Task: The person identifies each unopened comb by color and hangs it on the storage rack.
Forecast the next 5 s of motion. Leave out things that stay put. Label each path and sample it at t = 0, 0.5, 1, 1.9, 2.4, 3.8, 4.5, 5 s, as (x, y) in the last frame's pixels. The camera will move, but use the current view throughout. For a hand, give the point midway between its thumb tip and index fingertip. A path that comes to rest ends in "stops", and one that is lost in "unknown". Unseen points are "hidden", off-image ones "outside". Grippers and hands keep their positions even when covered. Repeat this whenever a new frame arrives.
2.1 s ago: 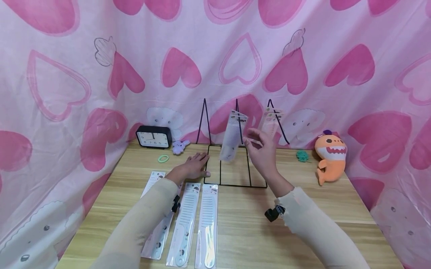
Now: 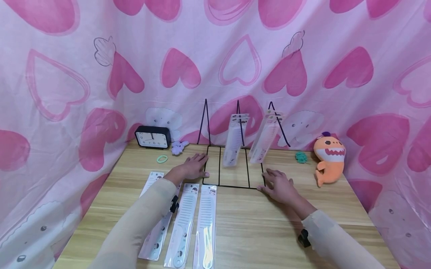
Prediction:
packaged light blue comb: (149, 188) (149, 188) (149, 188) (149, 188) (149, 188) (141, 206) (150, 189) (161, 185)
left hand: (209, 166) (209, 166) (209, 166) (182, 172) (163, 176) (153, 171) (161, 156) (172, 154)

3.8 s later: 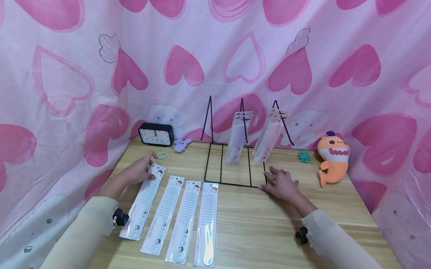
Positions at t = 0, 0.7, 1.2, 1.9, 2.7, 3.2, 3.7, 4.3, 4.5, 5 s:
packaged light blue comb: (143, 203) (152, 186) (163, 181) (178, 179) (189, 179) (192, 179) (197, 172) (201, 167) (201, 161) (204, 147)
left hand: (155, 168) (164, 154) (174, 151) (185, 149) (194, 151) (196, 151) (196, 146) (198, 141) (200, 138) (201, 126)

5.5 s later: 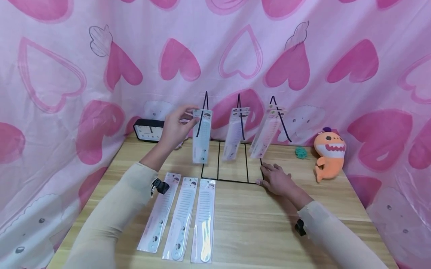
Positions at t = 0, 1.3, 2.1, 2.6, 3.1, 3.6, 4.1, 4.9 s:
packaged light blue comb: (201, 136) (200, 123) stops
packaged light blue comb: (160, 212) (160, 212) (160, 212) (158, 209) (158, 209) (157, 210) (160, 198) (182, 178)
left hand: (198, 113) (188, 122) (172, 172) (170, 180) (170, 180) (168, 175) (169, 163) (183, 147)

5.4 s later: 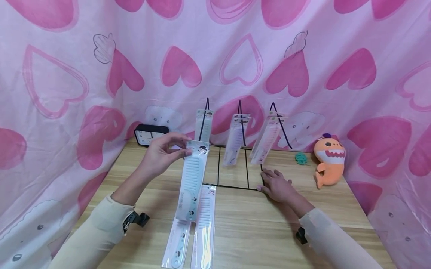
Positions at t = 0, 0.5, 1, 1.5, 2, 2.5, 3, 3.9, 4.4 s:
packaged light blue comb: (193, 180) (195, 175) (201, 158) (204, 148) (206, 142) (208, 142) stops
left hand: (190, 147) (191, 144) (193, 135) (194, 126) (196, 121) (197, 118) (192, 117) (175, 163) (183, 184)

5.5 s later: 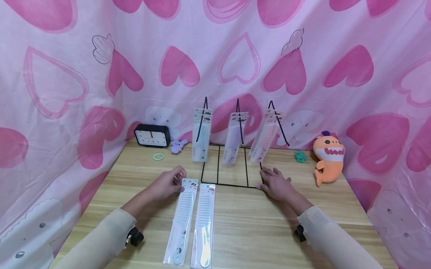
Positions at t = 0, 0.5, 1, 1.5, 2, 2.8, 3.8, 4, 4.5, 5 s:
packaged light blue comb: (182, 220) (187, 206) (193, 186) (195, 174) (199, 167) (201, 150) (202, 143) stops
left hand: (184, 184) (186, 170) (187, 155) (187, 144) (191, 140) (194, 127) (190, 129) (187, 140) (192, 171) (202, 189)

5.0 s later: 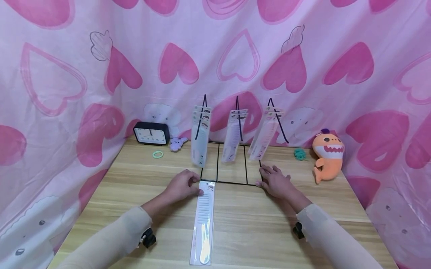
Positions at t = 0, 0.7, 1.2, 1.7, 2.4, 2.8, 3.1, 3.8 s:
packaged light blue comb: (203, 222) (203, 222) (204, 220) (206, 214) (198, 182) (195, 175) (196, 169) (198, 149)
left hand: (201, 187) (202, 189) (203, 184) (208, 177) (193, 150) (190, 144) (192, 139) (193, 129)

